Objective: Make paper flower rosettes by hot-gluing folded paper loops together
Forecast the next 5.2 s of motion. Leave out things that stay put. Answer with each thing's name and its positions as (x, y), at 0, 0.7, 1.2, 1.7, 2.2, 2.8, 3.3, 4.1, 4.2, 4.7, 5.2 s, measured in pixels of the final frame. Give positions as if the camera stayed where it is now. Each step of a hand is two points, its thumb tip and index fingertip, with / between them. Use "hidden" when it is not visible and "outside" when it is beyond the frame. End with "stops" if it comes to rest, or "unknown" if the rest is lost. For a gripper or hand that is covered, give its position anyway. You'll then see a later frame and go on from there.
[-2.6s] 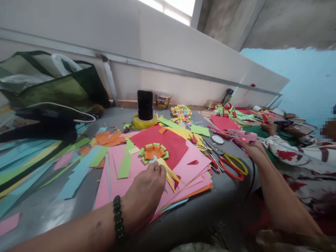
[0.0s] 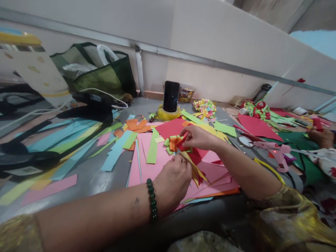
right hand: (185, 146)/(179, 139) (185, 146)/(178, 136) (190, 130)/(182, 129) (186, 146)/(180, 151) (183, 150)/(182, 154) (192, 136)/(181, 138) (188, 147)/(180, 146) (197, 135)/(184, 135) (199, 135)/(186, 135) (190, 142)/(180, 143) (189, 121)/(195, 125)

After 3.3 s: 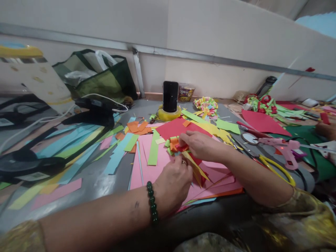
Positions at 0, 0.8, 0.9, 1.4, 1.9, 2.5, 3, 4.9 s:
left hand: (183, 176)/(182, 174) (182, 175)/(183, 170) (183, 175)/(183, 170) (182, 175)/(182, 171) (181, 175)/(183, 169) (178, 175)/(182, 165) (179, 174)/(182, 168) (184, 172)/(182, 171)
right hand: (189, 147)/(181, 146) (197, 135)/(184, 135) (199, 134)/(187, 135) (191, 142)/(181, 143) (189, 120)/(195, 124) (195, 117)/(191, 112) (178, 142)/(177, 139) unknown

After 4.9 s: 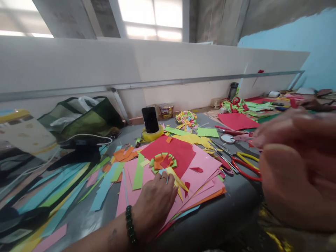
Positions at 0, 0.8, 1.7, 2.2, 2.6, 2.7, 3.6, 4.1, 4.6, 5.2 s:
light blue paper strip: hidden hidden hidden hidden hidden hidden hidden hidden (132, 142) (153, 155)
left hand: (171, 187)/(171, 188) (176, 189)/(169, 187) (172, 173)/(163, 177) (109, 154)/(110, 158) unknown

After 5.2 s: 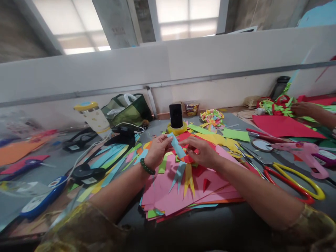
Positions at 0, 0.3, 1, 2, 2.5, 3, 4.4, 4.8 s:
pink hot glue gun: (303, 151) (303, 151) (303, 151) (303, 151) (303, 151) hidden (286, 166) (231, 176)
light blue paper strip: (177, 146) (179, 145) (183, 147) (185, 147) (181, 149) (176, 142) (201, 180) (200, 180)
left hand: (178, 136)/(173, 140) (184, 142)/(177, 146) (187, 145)/(184, 150) (192, 156)/(186, 143) (182, 154)/(185, 145) (178, 145)/(175, 140) (199, 185)/(193, 183) (198, 186)/(194, 183)
right hand: (187, 151)/(177, 149) (180, 149)/(183, 152) (182, 147)/(188, 150) (185, 144)/(192, 139) (185, 147)/(189, 144) (250, 128)/(252, 117) (266, 172)/(283, 192) (224, 184)/(254, 203)

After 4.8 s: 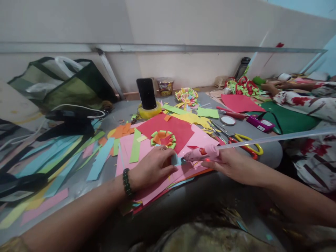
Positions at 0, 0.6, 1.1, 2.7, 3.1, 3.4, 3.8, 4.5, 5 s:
pink hot glue gun: (206, 152) (203, 152) (203, 152) (253, 123) stops
light blue paper strip: (177, 160) (177, 161) (176, 160) (165, 141) (160, 134) (159, 125) (160, 127) (154, 128) (154, 130)
left hand: (176, 166)/(171, 165) (175, 166)/(171, 165) (176, 167)/(171, 165) (172, 146)/(165, 138) (167, 145)/(164, 126) (158, 147)/(162, 124) (156, 145)/(159, 124) (156, 127)/(155, 129) (157, 129)/(157, 133)

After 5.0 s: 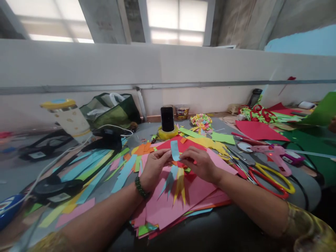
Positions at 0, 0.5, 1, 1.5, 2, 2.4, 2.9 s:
light blue paper strip: (175, 151) (181, 155) stops
left hand: (179, 151)/(177, 154) (182, 157)/(182, 159) (183, 158)/(184, 159) (184, 159)/(184, 163) (183, 161)/(179, 163) (183, 162)/(180, 164) (184, 164)/(183, 165)
right hand: (180, 159)/(179, 162) (181, 151)/(187, 155) (180, 153)/(187, 154) (181, 154)/(187, 149) (179, 158)/(184, 152) (179, 159)/(182, 152) (177, 158)/(181, 154)

